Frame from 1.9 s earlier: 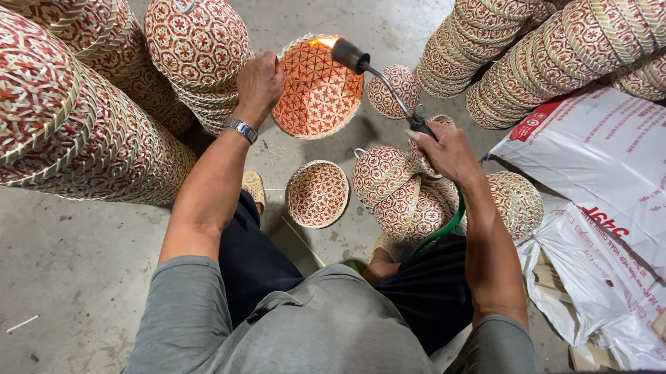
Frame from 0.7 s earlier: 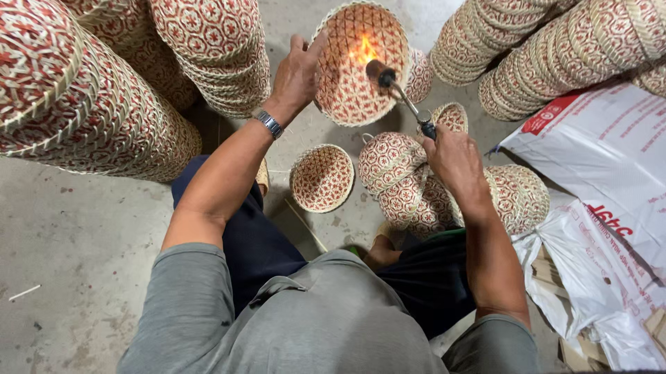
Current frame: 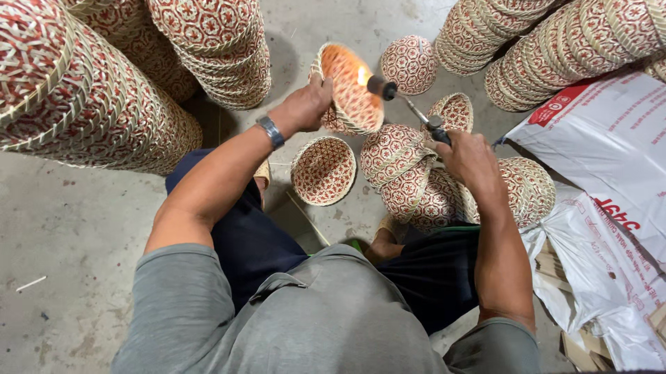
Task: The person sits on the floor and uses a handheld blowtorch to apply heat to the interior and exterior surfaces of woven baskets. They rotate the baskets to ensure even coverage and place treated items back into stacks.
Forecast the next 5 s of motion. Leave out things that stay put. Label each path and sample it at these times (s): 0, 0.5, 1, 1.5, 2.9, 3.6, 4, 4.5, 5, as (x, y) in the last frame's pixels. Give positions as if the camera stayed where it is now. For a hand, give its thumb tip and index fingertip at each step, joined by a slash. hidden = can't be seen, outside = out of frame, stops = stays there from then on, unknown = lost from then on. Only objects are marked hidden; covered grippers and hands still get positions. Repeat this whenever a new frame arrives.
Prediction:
blowtorch with green hose: (410, 105) (395, 105) (415, 83) (403, 87) (415, 84) (403, 95) (417, 81) (415, 78) (387, 80)
red patterned woven basket: (347, 89) (318, 79) (314, 52) (305, 60) (295, 30) (291, 23) (296, 28) (309, 35) (321, 24)
left hand: (326, 113)/(325, 84) (316, 64)/(309, 71) (274, 23)/(268, 44) (265, 19)/(259, 39) outside/(245, 5) outside outside/(239, 16) (270, 16)/(271, 36) (295, 31)/(301, 37)
right hand: (431, 144)/(449, 148) (433, 149)/(442, 158) (444, 139)/(453, 153) (448, 140)/(454, 157) (447, 147)/(449, 164) (437, 147)/(437, 162) (446, 143)/(450, 161) (444, 135)/(449, 155) (424, 135)/(429, 147)

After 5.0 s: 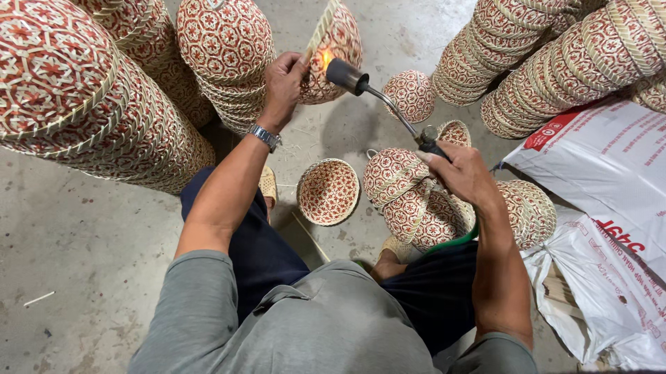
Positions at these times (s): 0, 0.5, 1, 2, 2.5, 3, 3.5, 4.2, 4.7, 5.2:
blowtorch with green hose: (390, 103) (380, 116) (400, 101) (389, 106) (434, 91) (413, 77) (418, 91) (418, 92) (418, 93) (421, 86)
red patterned woven basket: (330, 53) (308, 49) (309, 48) (316, 58) (317, 69) (297, 39) (216, 29) (218, 41) hidden hidden
left hand: (306, 59)/(311, 64) (267, 50)/(278, 44) (260, 51)/(268, 38) (282, 41)/(289, 45) (269, 38)/(276, 47) (253, 33)/(256, 26) (181, 52)/(184, 53) (219, 25)/(172, 16) unknown
right hand: (425, 152)/(430, 164) (415, 160)/(420, 164) (422, 155)/(427, 167) (433, 154)/(440, 167) (460, 142)/(462, 159) (443, 141)/(445, 154) (437, 148)/(438, 161) (436, 149)/(438, 164) (437, 150)/(439, 167) (440, 145)/(441, 160)

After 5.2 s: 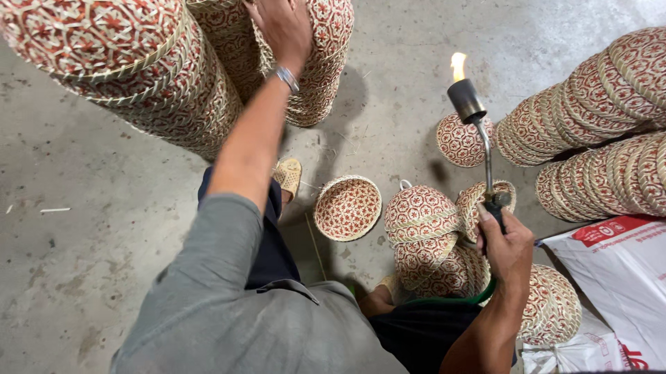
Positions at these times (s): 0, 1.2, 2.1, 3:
blowtorch with green hose: (486, 142) (494, 154) (444, 162) (446, 156)
red patterned woven basket: (348, 208) (352, 207) (379, 79) (380, 77)
right hand: (483, 210)/(478, 225) (489, 220)/(483, 235) (448, 218)/(456, 220) (451, 206)/(459, 212)

